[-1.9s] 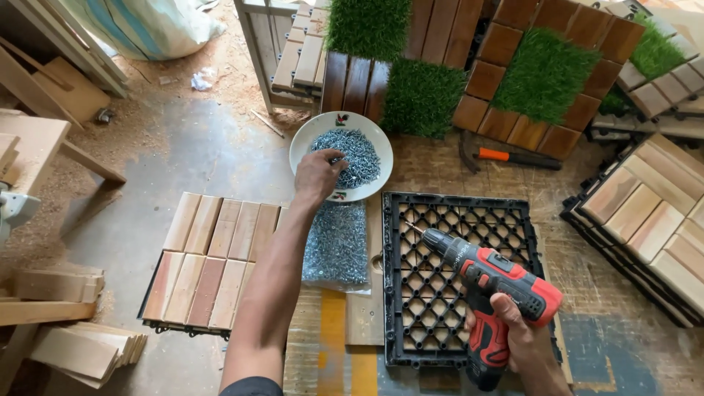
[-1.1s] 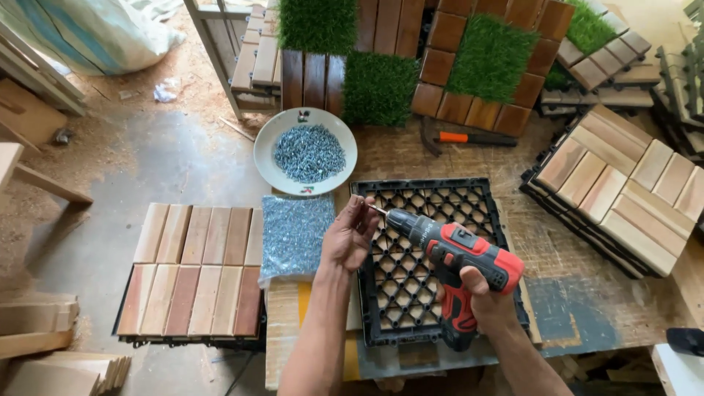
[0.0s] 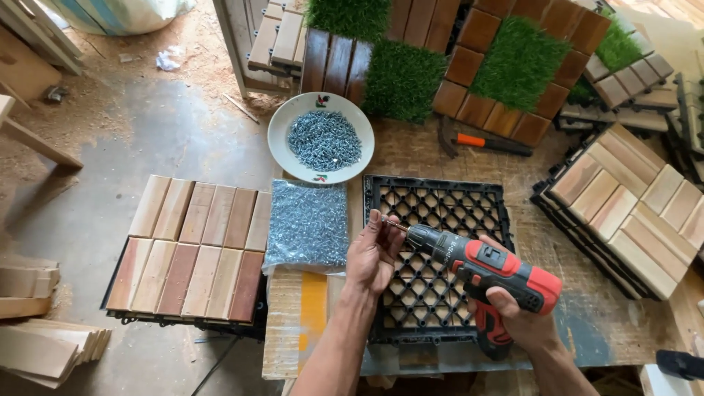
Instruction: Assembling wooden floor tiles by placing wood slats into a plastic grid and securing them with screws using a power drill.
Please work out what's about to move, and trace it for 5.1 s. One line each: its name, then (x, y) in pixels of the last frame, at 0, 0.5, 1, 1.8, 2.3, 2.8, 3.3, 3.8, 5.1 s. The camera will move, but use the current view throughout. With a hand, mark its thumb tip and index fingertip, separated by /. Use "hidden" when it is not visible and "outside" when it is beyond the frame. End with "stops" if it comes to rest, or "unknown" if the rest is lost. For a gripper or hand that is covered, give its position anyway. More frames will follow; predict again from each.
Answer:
red and black cordless drill: (492, 275) (498, 275) (471, 174) (425, 152) (419, 153) (491, 158) (537, 226) (527, 228) (470, 170)
small metal screw: (385, 221) (398, 233) hidden hidden hidden hidden hidden hidden hidden
small metal screw: hidden hidden hidden hidden hidden hidden (321, 151) (416, 179) hidden
left hand: (375, 215)/(384, 218) (392, 227)/(400, 235) (414, 229)/(379, 193) (412, 231)/(362, 192) (410, 232)/(362, 191) (389, 199)/(369, 179) (332, 141)/(329, 143) (405, 176)/(406, 175) (413, 219)/(379, 181)
right hand: (488, 286)/(487, 239) (487, 310)/(488, 242) (448, 172)/(451, 175) (383, 167)/(407, 163) (384, 170)/(407, 166) (466, 174)/(466, 174) (549, 216)/(513, 220) (543, 212)/(520, 210) (436, 178)/(442, 161)

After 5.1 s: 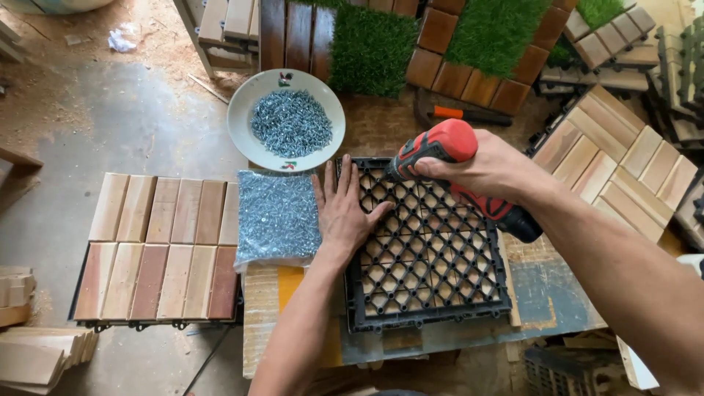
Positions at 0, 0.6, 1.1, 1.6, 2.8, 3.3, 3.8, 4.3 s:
red and black cordless drill: (445, 154) (421, 138) (420, 152) (428, 181) (556, 246) (543, 229) (494, 163) (456, 120)
left hand: (393, 204)/(355, 166) (393, 204)/(355, 166) (352, 166)/(336, 155) (302, 141)/(299, 143) (434, 187)/(437, 183) (429, 190)/(434, 197) (415, 201)/(379, 166) (413, 200)/(377, 165)
right hand: (410, 165)/(416, 145) (383, 155)/(404, 152) (380, 177)/(388, 146) (408, 181)/(412, 190) (554, 247)/(530, 250) (522, 240)/(519, 204) (470, 154)/(477, 158) (421, 142)/(434, 139)

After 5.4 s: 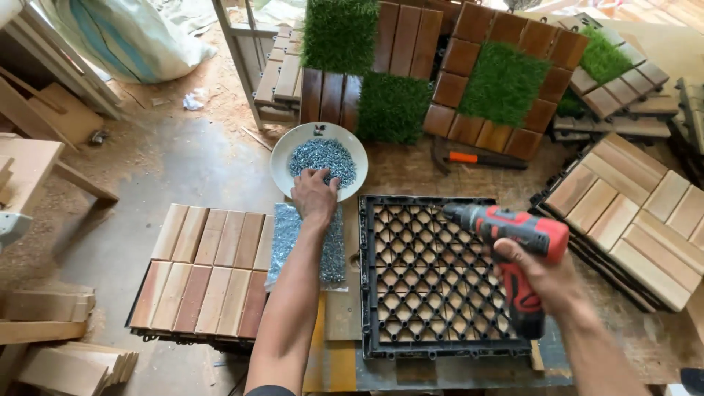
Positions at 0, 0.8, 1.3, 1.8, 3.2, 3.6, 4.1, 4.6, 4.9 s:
red and black cordless drill: (515, 236) (564, 286) (575, 289) (573, 251) (480, 174) (554, 222) (591, 304) (619, 308) (622, 307)
left hand: (339, 178)/(328, 169) (430, 202)/(424, 192) (463, 218)/(467, 220) (452, 217)/(445, 218) (450, 231)/(415, 198) (355, 178)/(344, 167) (332, 166)/(330, 163) (497, 217)/(495, 219) (503, 227)/(507, 230)
right hand: (500, 244)/(503, 223) (548, 287)/(542, 278) (560, 292)/(548, 286) (532, 253)/(537, 251) (449, 208)/(472, 189) (510, 233)/(527, 232) (565, 299)/(561, 299) (599, 301)/(588, 298) (604, 304)/(585, 304)

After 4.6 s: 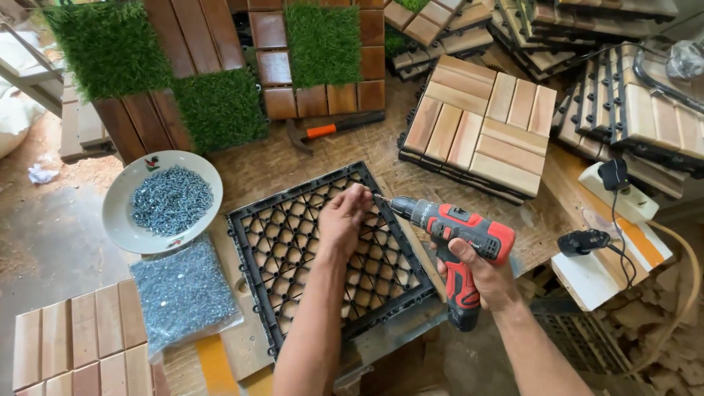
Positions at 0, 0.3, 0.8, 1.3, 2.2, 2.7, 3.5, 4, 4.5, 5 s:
red and black cordless drill: (462, 233) (462, 232) (457, 240) (446, 188) (379, 145) (370, 159) (267, 217) (349, 233) (478, 251) (443, 190)
small metal screw: (368, 194) (376, 193) (373, 199) (360, 180) hidden hidden hidden hidden hidden hidden
small metal screw: hidden hidden hidden hidden hidden hidden hidden (280, 209) (388, 218) (365, 196)
left hand: (357, 185)/(359, 186) (371, 189)/(378, 190) (368, 198)/(377, 200) (360, 194)/(357, 195) (379, 209)/(327, 179) (375, 212)/(331, 182) (192, 209)/(190, 209) (273, 210)/(277, 201) (384, 216)/(391, 216) (381, 227)/(335, 193)
right hand: (444, 235)/(439, 233) (446, 236)/(436, 242) (431, 269)/(442, 217) (415, 200)/(427, 210) (360, 177)/(372, 156) (349, 191)/(346, 161) (250, 238)/(260, 236) (328, 256)/(337, 260) (448, 277)/(450, 259) (417, 208)/(434, 210)

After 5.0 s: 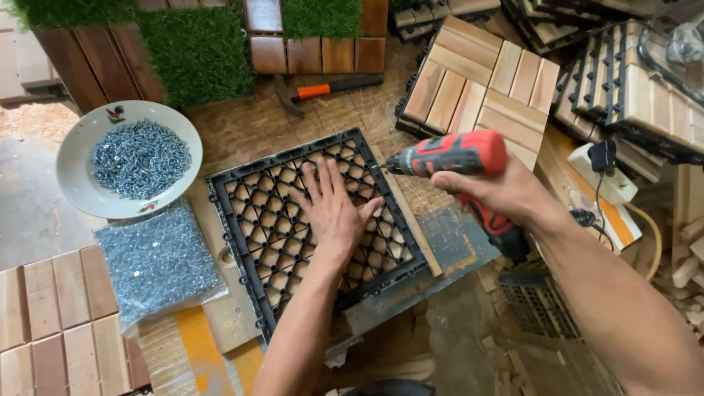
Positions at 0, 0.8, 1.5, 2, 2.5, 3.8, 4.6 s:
red and black cordless drill: (462, 165) (410, 128) (387, 134) (366, 175) (246, 212) (455, 320) (442, 174)
small metal screw: hidden hidden hidden hidden (119, 190) (370, 253) (366, 190)
left hand: (379, 200)/(332, 161) (381, 203)/(327, 161) (257, 171)/(240, 163) (162, 177)/(152, 174) (129, 178)/(123, 173) (368, 242)/(366, 245) (373, 214)/(322, 172)
right hand: (433, 182)/(449, 185) (374, 157)/(397, 153) (358, 179)/(364, 142) (352, 193)/(352, 180) (224, 228)/(234, 227) (449, 351)/(442, 281) (428, 203)/(430, 201)

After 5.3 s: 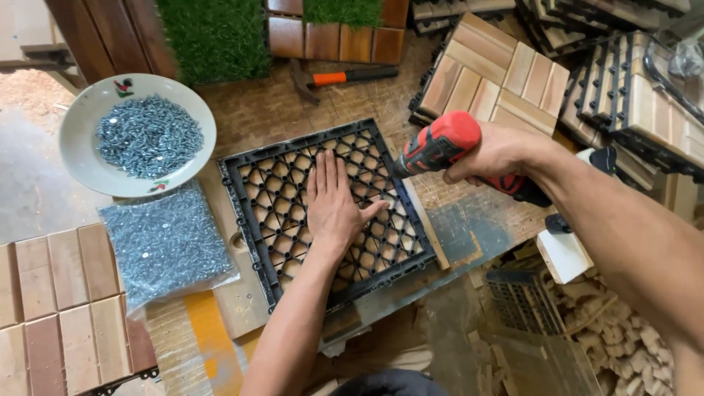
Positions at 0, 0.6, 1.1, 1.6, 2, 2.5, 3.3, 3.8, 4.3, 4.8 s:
red and black cordless drill: (448, 146) (444, 144) (375, 198) (462, 214) (523, 238) (539, 241) (480, 187) (460, 161) (455, 177) (497, 187)
small metal screw: hidden hidden hidden hidden (385, 188) (404, 196) hidden hidden hidden hidden
left hand: (389, 206)/(339, 159) (338, 176)/(325, 158) (180, 145)/(171, 145) (195, 147)/(184, 144) (376, 184)/(372, 175) (396, 191)/(399, 196) (408, 224)/(366, 178) (406, 227)/(366, 179) (320, 169)/(305, 157) (171, 150)/(170, 151)
right hand: (440, 179)/(446, 176) (450, 181)/(410, 138) (348, 233)/(355, 224) (426, 238)/(434, 231) (514, 237)/(489, 241) (516, 255)/(506, 215) (448, 199)/(463, 199) (437, 192)/(463, 196) (437, 206)/(434, 186) (470, 207)/(463, 176)

